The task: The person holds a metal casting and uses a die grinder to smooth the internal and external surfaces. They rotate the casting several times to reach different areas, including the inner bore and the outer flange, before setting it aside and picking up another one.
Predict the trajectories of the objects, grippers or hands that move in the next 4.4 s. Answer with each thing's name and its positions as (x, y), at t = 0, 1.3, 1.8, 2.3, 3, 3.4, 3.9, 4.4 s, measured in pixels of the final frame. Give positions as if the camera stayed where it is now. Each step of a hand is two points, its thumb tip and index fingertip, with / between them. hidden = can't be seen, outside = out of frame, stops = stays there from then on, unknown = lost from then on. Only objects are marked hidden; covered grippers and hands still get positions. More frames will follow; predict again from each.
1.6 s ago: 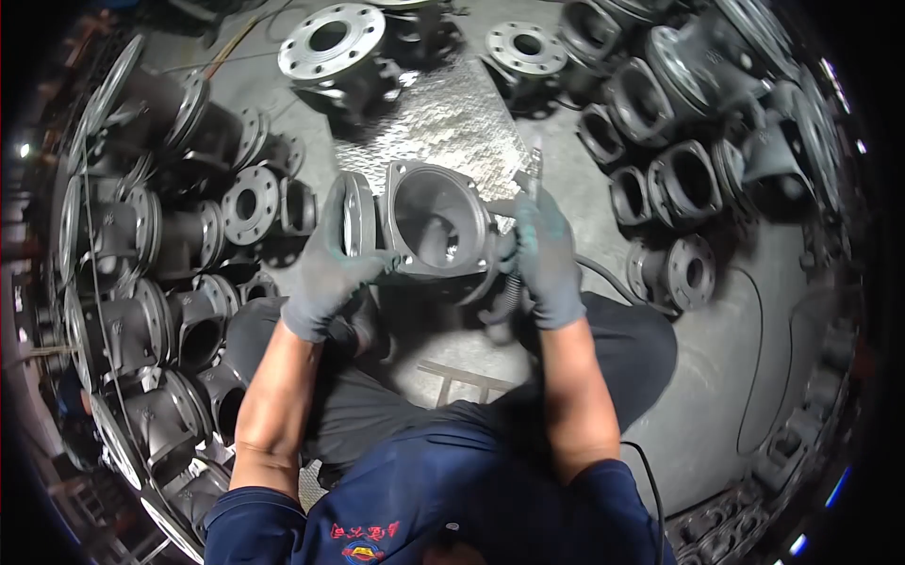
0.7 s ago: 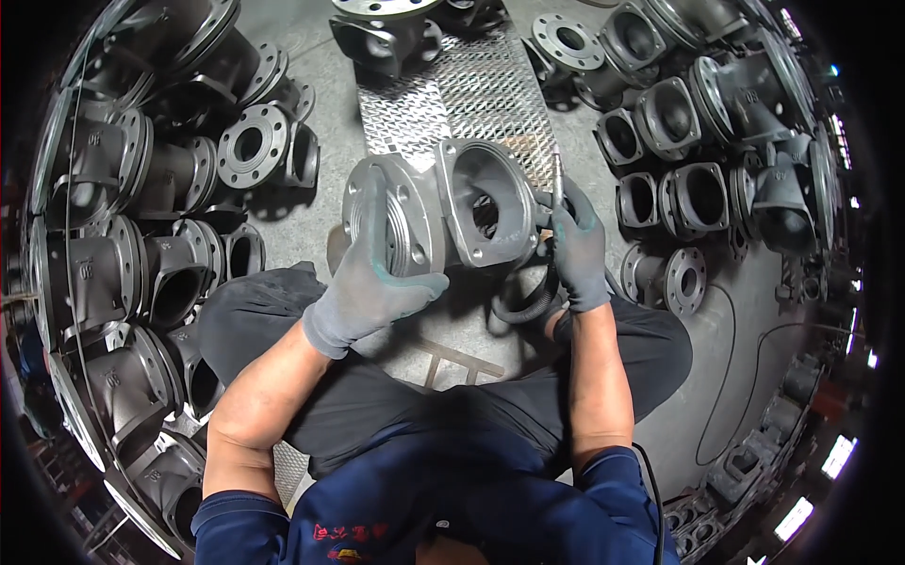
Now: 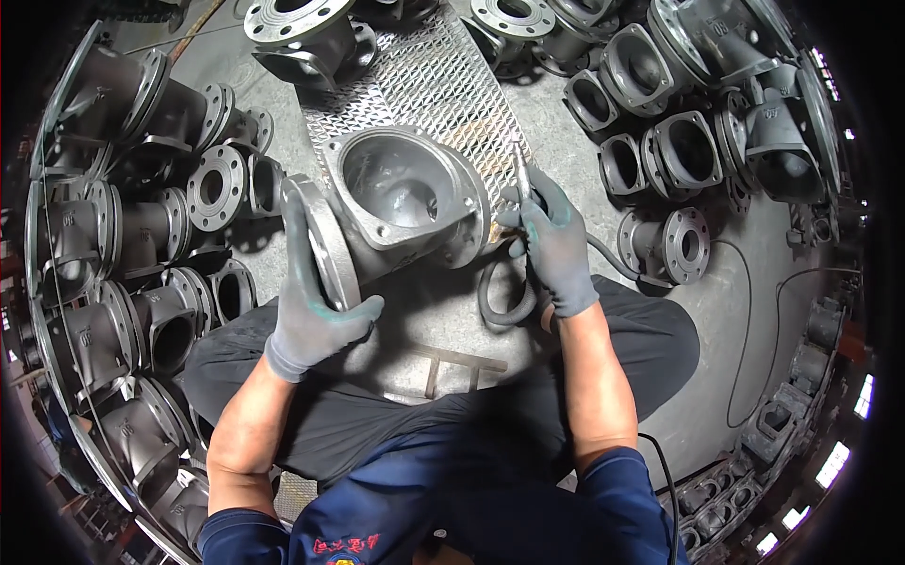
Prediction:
grey flanged metal valve casting: (393, 212) (370, 214) (385, 228) (381, 226) (382, 221) (381, 191) (382, 145) (367, 217)
pneumatic die grinder with hose: (522, 181) (500, 227) hidden hidden hidden (513, 198) (527, 195) (510, 200)
left hand: (368, 302)/(291, 196) (333, 284)/(276, 201) (337, 317)/(286, 203) (335, 312)/(282, 209) (351, 312)/(289, 199) (352, 214)/(292, 173) (358, 223)/(326, 117) (306, 199)/(278, 172)
right hand: (526, 200)/(526, 171) (510, 240)/(499, 222) (465, 247)/(460, 222) (460, 245)/(457, 224) (487, 233)/(481, 218) (522, 222)/(516, 197) (537, 218)/(533, 190) (518, 221)/(514, 194)

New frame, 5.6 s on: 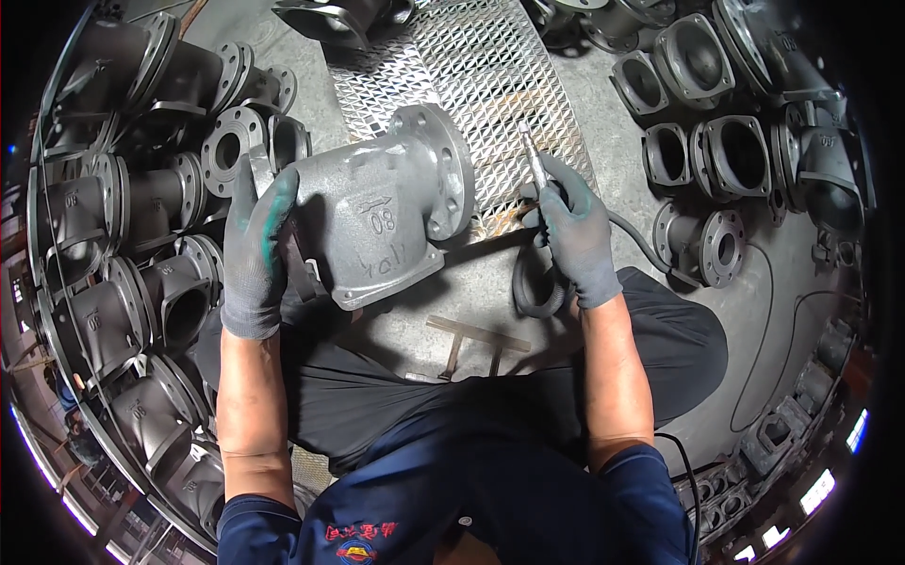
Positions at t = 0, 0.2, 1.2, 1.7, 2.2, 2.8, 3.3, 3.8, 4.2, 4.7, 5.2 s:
grey flanged metal valve casting: (365, 212) (371, 215) (194, 140) (191, 149) stops
grey flanged metal valve casting: (339, 17) (339, 17) (339, 17) (339, 17) outside (463, 172) (429, 161) (378, 206) (397, 204) (356, 220) (357, 225)
pneumatic die grinder with hose: (537, 167) (523, 159) (473, 146) (520, 168) (552, 175) (567, 188) (544, 144) (550, 147) (549, 149) (502, 163) (521, 155)
left hand: (289, 180)/(256, 162) (294, 181)/(264, 163) (197, 109)/(149, 100) (304, 13)/outside (391, 23)/outside (507, 249)/(516, 116) (419, 224)/(357, 98) (366, 280)/(295, 177) (386, 282)/(294, 174) (333, 293)/(275, 197) (354, 307)/(282, 206)
right hand: (544, 193)/(540, 162) (528, 181)/(525, 155) (437, 169)/(438, 151) (497, 178)/(495, 165) (526, 193)/(520, 183) (550, 192)/(534, 191) (517, 167)/(502, 136) (524, 171)/(518, 152) (527, 172)/(519, 156) (482, 196)/(474, 175) (499, 185)/(495, 156)

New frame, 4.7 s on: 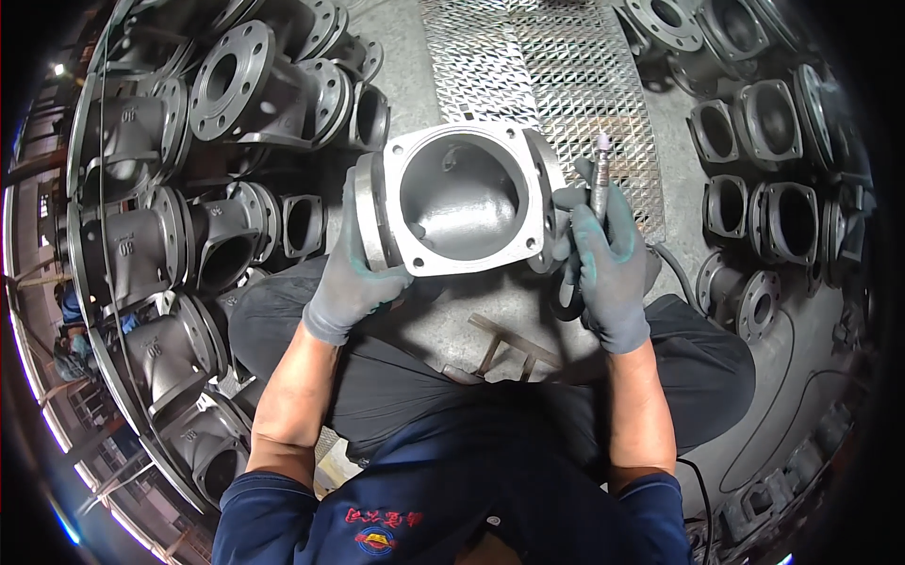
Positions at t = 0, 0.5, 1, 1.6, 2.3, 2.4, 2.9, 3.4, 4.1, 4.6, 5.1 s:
grey flanged metal valve casting: (455, 202) (471, 203) (488, 204) (509, 207) (495, 184) (494, 183) (483, 177) (492, 147) (489, 184) (500, 177) (491, 204)
pneumatic die grinder with hose: (601, 181) (619, 178) (630, 173) (644, 170) (633, 190) (632, 195) (616, 206) (607, 167) (609, 169) (625, 164) (637, 225)
left hand: (406, 271)/(361, 160) (429, 290)/(369, 170) (439, 292)/(376, 165) (485, 323)/(418, 176) (444, 235)/(384, 135) (443, 222)/(388, 131) (419, 156)/(393, 129) (478, 217)/(403, 90) (450, 153)/(398, 104) (464, 256)/(438, 115) (478, 184)/(413, 127)
right hand: (579, 208)/(571, 186) (595, 201)/(592, 173) (611, 192)/(601, 171) (630, 176)/(623, 154) (624, 206)/(612, 193) (622, 211)/(610, 199) (602, 231)/(607, 200) (592, 175)/(588, 169) (599, 184)/(589, 172) (617, 176)/(607, 162) (635, 255)/(640, 209)

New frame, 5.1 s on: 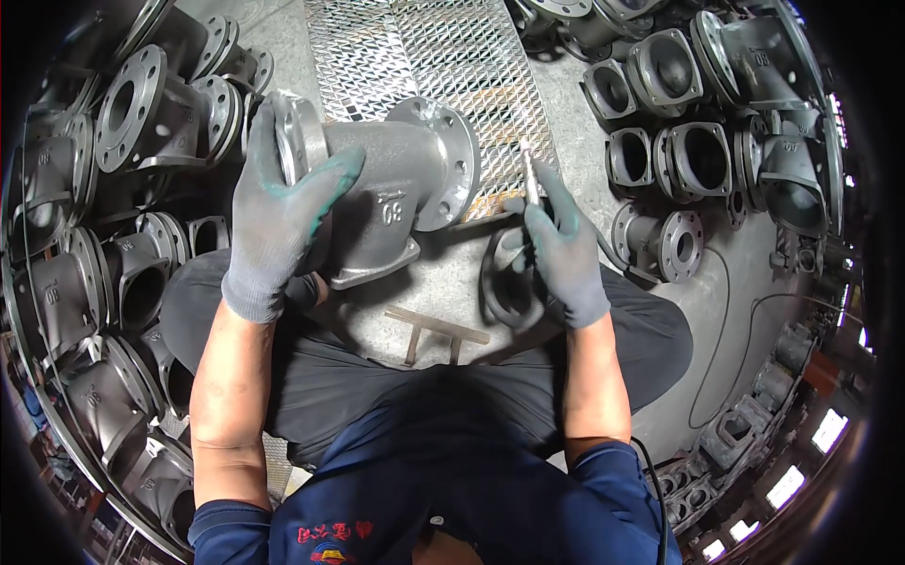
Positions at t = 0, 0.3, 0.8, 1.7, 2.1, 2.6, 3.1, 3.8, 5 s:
grey flanged metal valve casting: (375, 184) (378, 190) (376, 189) (362, 191) (339, 185) (336, 183) (345, 163) stops
pneumatic die grinder with hose: (530, 181) (485, 222) (484, 220) (496, 150) (521, 151) (514, 160) (509, 170) (436, 156) hidden
left hand: (353, 163)/(293, 122) (360, 150)/(283, 113) (344, 156)/(276, 117) (326, 171)/(315, 121) (235, 153)/(249, 138) (235, 159)/(248, 143) (252, 131)/(246, 107) (267, 140)/(267, 111) (280, 166)/(283, 117)
right hand: (532, 210)/(533, 166) (492, 248)/(486, 200) (491, 240)/(480, 199) (499, 179)/(500, 133) (519, 183)/(524, 142) (516, 194)/(519, 148) (513, 204)/(512, 158) (462, 162)/(458, 157) (430, 154)/(421, 140)

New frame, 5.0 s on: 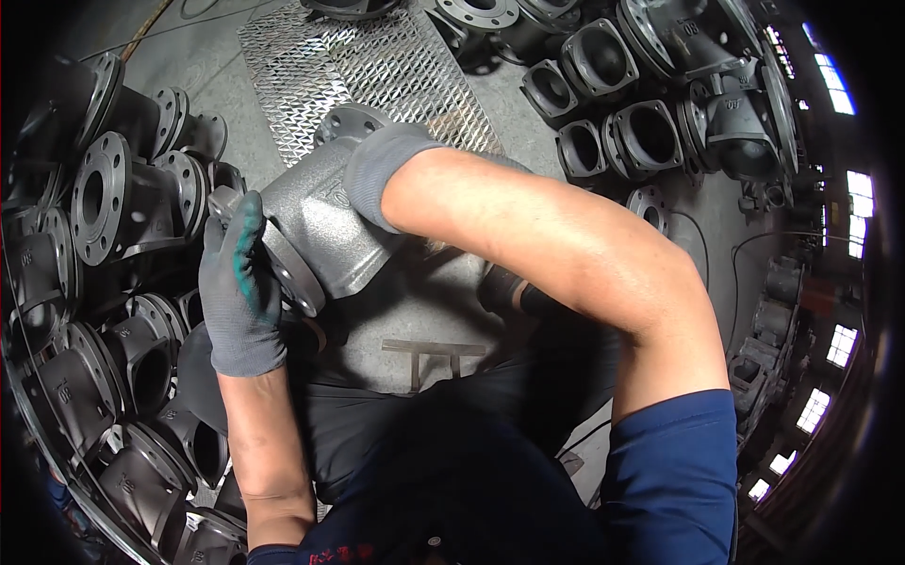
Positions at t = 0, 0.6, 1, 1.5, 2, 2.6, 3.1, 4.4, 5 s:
grey flanged metal valve casting: (314, 219) (316, 219) (317, 223) (309, 225) (332, 223) (375, 184) (399, 177) (380, 213) (365, 193)
pneumatic die grinder with hose: hidden hidden (457, 199) (455, 221) (417, 230) (373, 206) (460, 197) (467, 151) (475, 109)
left hand: (258, 239)/(251, 193) (259, 242)/(250, 196) (216, 234)/(230, 215) (218, 263)/(204, 228) (292, 288)/(252, 246) (353, 317)/(341, 272) (324, 163)/(319, 153) (303, 262)/(305, 226) (373, 298)/(310, 218)
right hand: (392, 200)/(382, 187) (396, 195)/(391, 186) (478, 212)/(467, 201) (472, 236)/(462, 230) (374, 259)/(382, 261) (406, 218)/(399, 191) (463, 206)/(465, 174) (457, 144)/(440, 162) (468, 112)/(450, 117)

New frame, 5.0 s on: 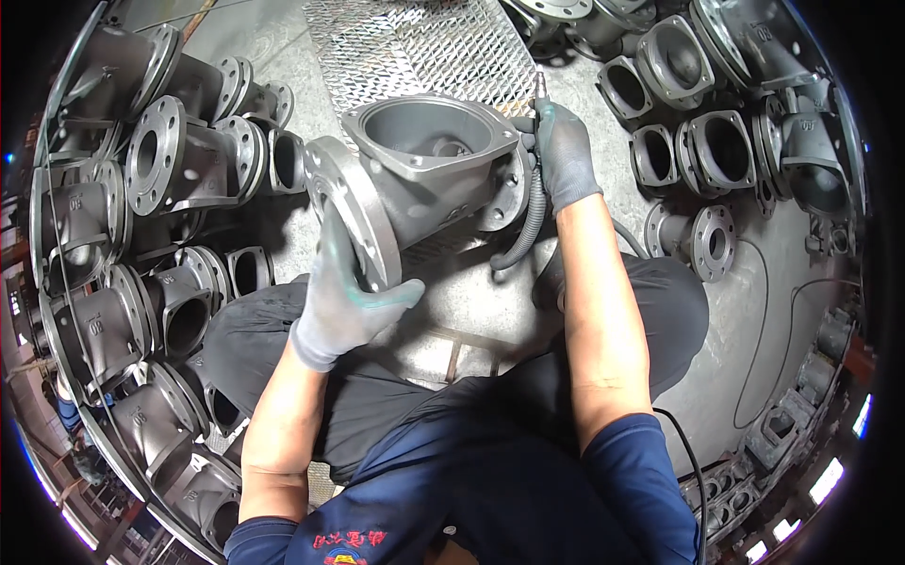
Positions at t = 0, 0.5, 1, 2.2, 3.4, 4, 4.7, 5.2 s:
grey flanged metal valve casting: (417, 172) (410, 185) (376, 210) (398, 166) (386, 149) (388, 151) (394, 149) (400, 145)
pneumatic die grinder with hose: (542, 99) (556, 106) (521, 161) (551, 162) (514, 170) (496, 153) (483, 154) (506, 170)
left hand: (408, 280)/(354, 191) (356, 227)/(355, 198) (276, 241)/(304, 216) (340, 178)/(329, 128) (445, 177)/(378, 151) (460, 199)/(394, 190) (426, 193)/(394, 204) (407, 178)/(389, 206)
right hand: (533, 100)/(516, 105) (548, 129)/(553, 101) (529, 192)/(524, 150) (561, 187)/(555, 147) (524, 185)/(519, 158) (493, 157)/(492, 141) (486, 173)/(482, 142) (523, 182)/(505, 155)

